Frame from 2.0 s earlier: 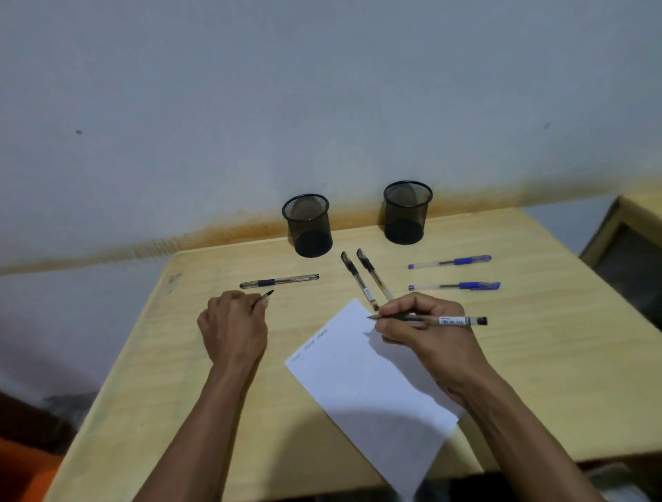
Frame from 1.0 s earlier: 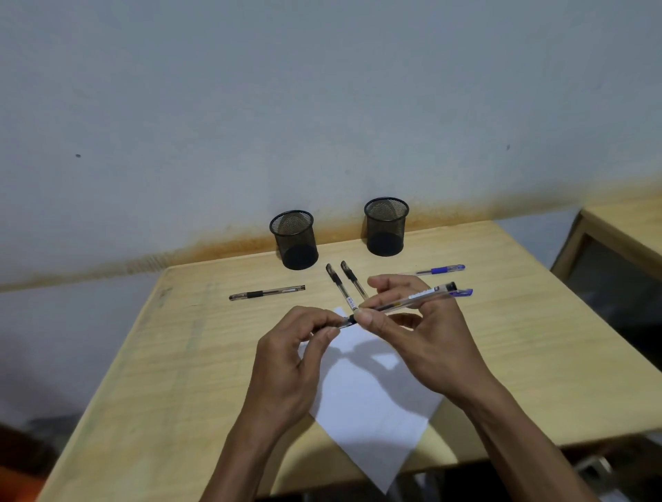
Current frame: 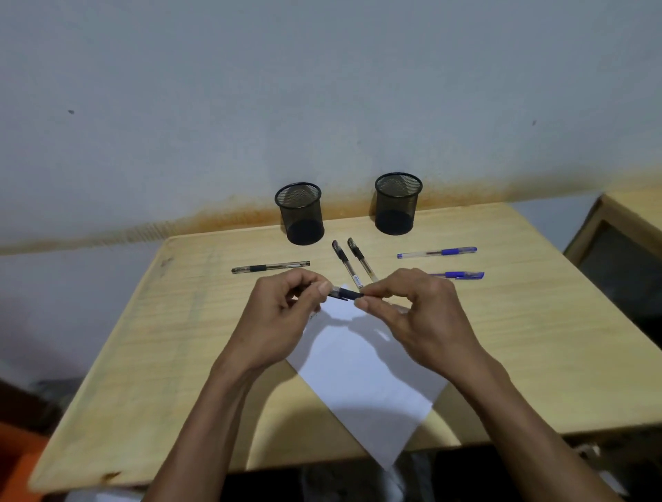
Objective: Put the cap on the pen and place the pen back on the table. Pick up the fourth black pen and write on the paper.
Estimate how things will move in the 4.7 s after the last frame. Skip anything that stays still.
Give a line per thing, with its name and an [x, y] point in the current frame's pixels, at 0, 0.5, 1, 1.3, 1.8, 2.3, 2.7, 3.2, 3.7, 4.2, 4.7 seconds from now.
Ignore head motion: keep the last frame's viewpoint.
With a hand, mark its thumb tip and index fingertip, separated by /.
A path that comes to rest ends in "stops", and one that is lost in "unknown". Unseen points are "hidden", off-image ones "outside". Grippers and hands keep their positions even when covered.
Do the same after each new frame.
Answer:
black gel pen: [370, 300] [378, 248] [364, 249] [366, 252] [371, 258] stops
black gel pen: [271, 267] [271, 267] [271, 267] [271, 267] [294, 256] [340, 280] [384, 277] [461, 249] [404, 292] [403, 295] [355, 289]
clear pen cap with black clip: [339, 293] [369, 228] [359, 241] stops
clear pen cap with black clip: [241, 270] [241, 270] [241, 270] [241, 270] [264, 255] [305, 276] [338, 291] [312, 299] [275, 295] [268, 297] [269, 296]
left hand: [323, 284]/[331, 290] [294, 306]/[273, 287] [296, 311]/[277, 289] [299, 313]/[279, 290] [322, 307]/[299, 281] [292, 302]/[267, 271] [333, 298]/[334, 289] [302, 304]/[309, 307] [269, 295]/[269, 304] [275, 297]/[265, 288] [309, 335]/[306, 317]
right hand: [361, 300]/[362, 292] [384, 249]/[386, 260] [375, 255]/[381, 261] [310, 248]/[315, 247] [313, 251]/[319, 251] [379, 284]/[374, 286] [400, 267]/[401, 271] [425, 244]/[421, 253] [379, 291]/[376, 301] [381, 293]/[376, 303] [326, 304]/[325, 300]

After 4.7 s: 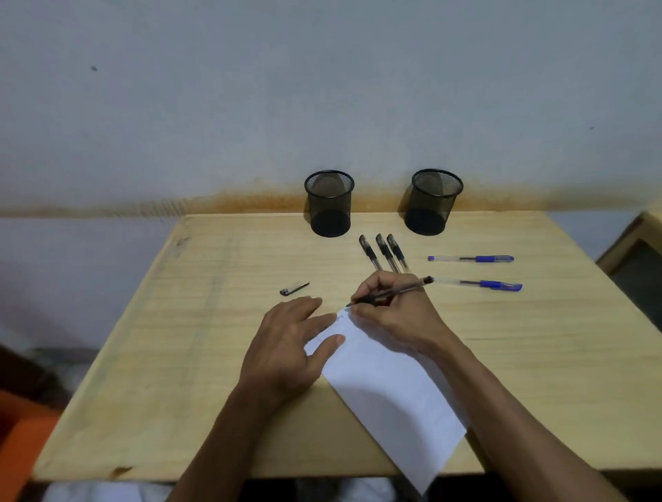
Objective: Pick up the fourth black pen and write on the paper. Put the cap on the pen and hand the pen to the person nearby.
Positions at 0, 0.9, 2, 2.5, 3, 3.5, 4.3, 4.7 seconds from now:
black gel pen: [390, 292] [391, 291] [401, 303] [408, 297] [449, 263] [465, 280] outside outside
clear pen cap with black clip: [293, 290] [293, 290] [293, 290] [299, 285] [353, 281] [393, 293] [648, 306] outside
left hand: [337, 336]/[332, 316] [336, 339]/[332, 320] [333, 332]/[329, 319] [287, 290]/[287, 291] [335, 286]/[344, 281] [382, 295]/[390, 291] [653, 308]/[648, 307] outside
right hand: [357, 305]/[357, 301] [358, 311]/[368, 308] [360, 299]/[366, 304] [362, 295]/[372, 297] [400, 261]/[401, 258] [412, 282]/[413, 283] outside outside

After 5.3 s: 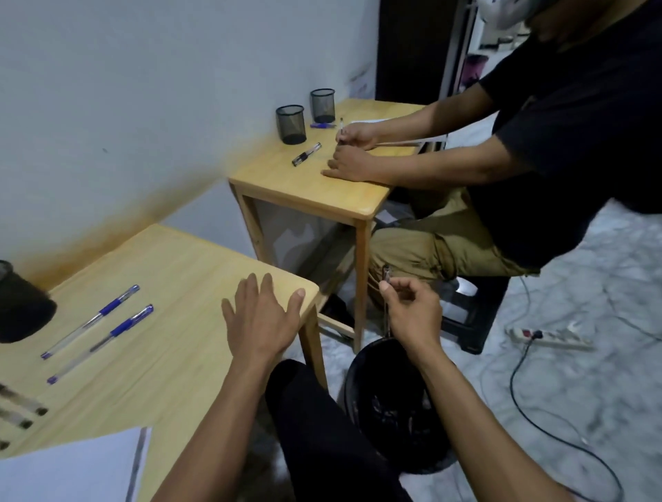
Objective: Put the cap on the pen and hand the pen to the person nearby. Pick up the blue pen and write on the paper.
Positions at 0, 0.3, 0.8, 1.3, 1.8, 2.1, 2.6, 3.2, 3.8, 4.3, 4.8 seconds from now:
black gel pen: [388, 302] [398, 321] hidden hidden hidden hidden hidden hidden hidden hidden hidden
blue gel pen: [101, 344] [101, 344] [101, 344] [101, 344] [101, 344] [101, 344] [102, 346] outside outside outside outside
clear pen cap with black clip: [387, 273] [398, 291] hidden hidden hidden hidden hidden hidden hidden hidden hidden
clear pen cap with blue clip: [143, 314] [143, 314] [143, 314] [143, 314] [143, 314] [111, 342] [36, 409] outside outside outside outside
left hand: [297, 288]/[266, 275] [299, 290]/[268, 277] [299, 290]/[268, 276] [281, 284]/[259, 267] [94, 356]/[75, 339] outside outside outside outside outside outside
right hand: [380, 282]/[385, 287] [392, 301]/[397, 301] [390, 310]/[403, 304] [342, 259]/[350, 244] [178, 292]/[176, 286] [88, 335]/[86, 330] [94, 346]/[102, 344] outside outside outside outside

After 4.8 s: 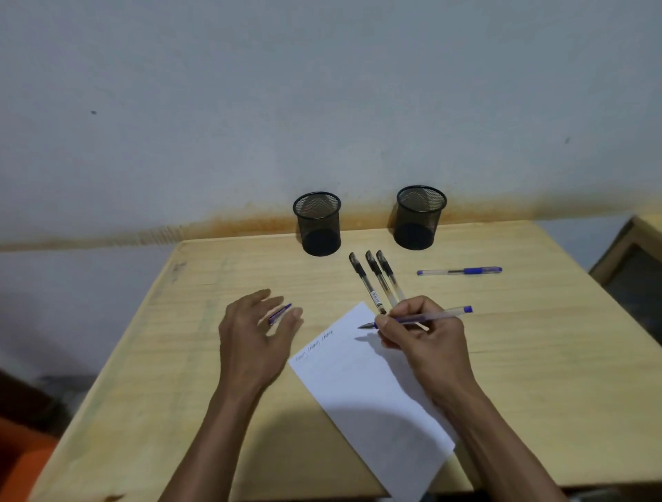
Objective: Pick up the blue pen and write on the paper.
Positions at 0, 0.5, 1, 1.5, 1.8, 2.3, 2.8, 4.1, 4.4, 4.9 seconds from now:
blue gel pen: [416, 318] [383, 328] [368, 315] [364, 314] [362, 314] [363, 314] [361, 312] [382, 294] [439, 313] hidden
clear pen cap with blue clip: [278, 314] [282, 315] [282, 315] [282, 315] [282, 315] [282, 315] [282, 315] [282, 317] [288, 317] [381, 317]
left hand: [301, 315]/[285, 304] [330, 365]/[320, 344] [335, 361]/[326, 342] [335, 363]/[325, 340] [336, 364]/[324, 340] [335, 363]/[324, 339] [335, 362]/[325, 340] [284, 313]/[280, 296] [282, 320]/[283, 322] [368, 321]/[371, 312]
right hand: [379, 321]/[392, 320] [362, 338]/[363, 337] [346, 332]/[357, 329] [345, 333]/[358, 332] [345, 334]/[359, 332] [349, 331]/[363, 331] [350, 330]/[364, 329] [369, 297]/[376, 297] [392, 305]/[401, 304] [444, 306]/[434, 303]

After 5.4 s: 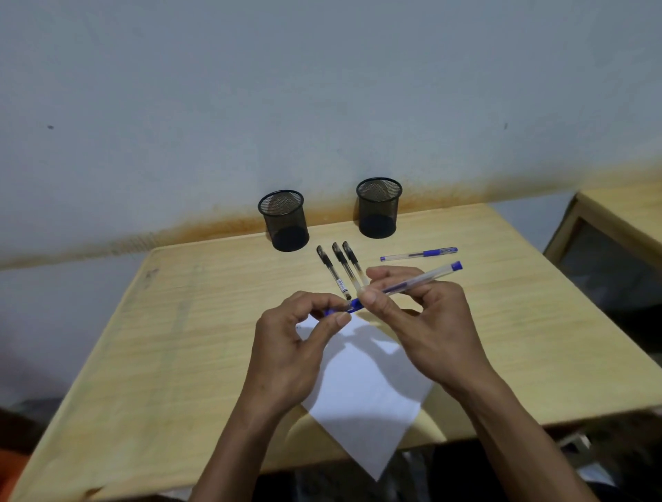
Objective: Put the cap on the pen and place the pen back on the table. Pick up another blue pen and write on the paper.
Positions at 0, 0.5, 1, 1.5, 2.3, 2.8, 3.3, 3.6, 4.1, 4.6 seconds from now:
blue gel pen: [401, 287] [367, 281] [362, 281] [384, 277] [379, 273] stops
blue gel pen: [419, 255] [419, 255] [419, 255] [419, 255] [420, 255] [405, 261] [371, 274] [354, 267] [371, 267] [371, 278]
clear pen cap with blue clip: [337, 311] [318, 297] [337, 254] [376, 262] stops
clear pen cap with blue clip: [449, 250] [449, 250] [449, 250] [449, 250] [406, 271] [367, 289] [332, 296] [315, 294] [268, 297] hidden
left hand: [343, 316]/[345, 304] [328, 302]/[331, 293] [323, 275]/[313, 263] [314, 321]/[295, 313] [315, 326]/[295, 311] [324, 297]/[314, 282] [324, 304]/[331, 295] [315, 296]/[321, 303] [263, 299]/[269, 304] [290, 311]/[287, 300]
right hand: [368, 292]/[364, 289] [364, 280]/[370, 274] [365, 286]/[367, 285] [388, 279]/[400, 276] [414, 252]/[418, 249] [401, 259]/[396, 252] [352, 275]/[347, 277] [335, 272]/[333, 275] [353, 270]/[350, 274] [350, 284]/[351, 285]

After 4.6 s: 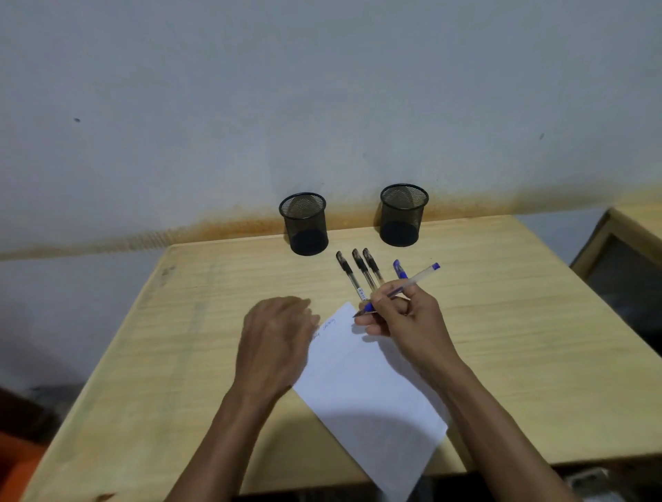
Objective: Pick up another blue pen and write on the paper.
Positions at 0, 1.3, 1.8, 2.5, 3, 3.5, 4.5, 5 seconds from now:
blue gel pen: [397, 291] [366, 307] [370, 307] [370, 306] [369, 306] [388, 294] [439, 297] [410, 284]
clear pen cap with blue clip: hidden [278, 308] [278, 308] [278, 308] [278, 308] [278, 308] [305, 292] [334, 300]
left hand: [311, 320]/[307, 308] [326, 350]/[322, 329] [326, 349]/[322, 328] [326, 350]/[321, 328] [325, 349]/[321, 328] [323, 346]/[316, 331] [302, 298]/[300, 294] [324, 306]/[328, 296]
right hand: [375, 296]/[376, 298] [338, 326]/[351, 323] [341, 324]/[355, 322] [342, 322]/[354, 321] [344, 321]/[357, 321] [355, 307]/[362, 307] [397, 299]/[400, 284] [371, 285]/[373, 280]

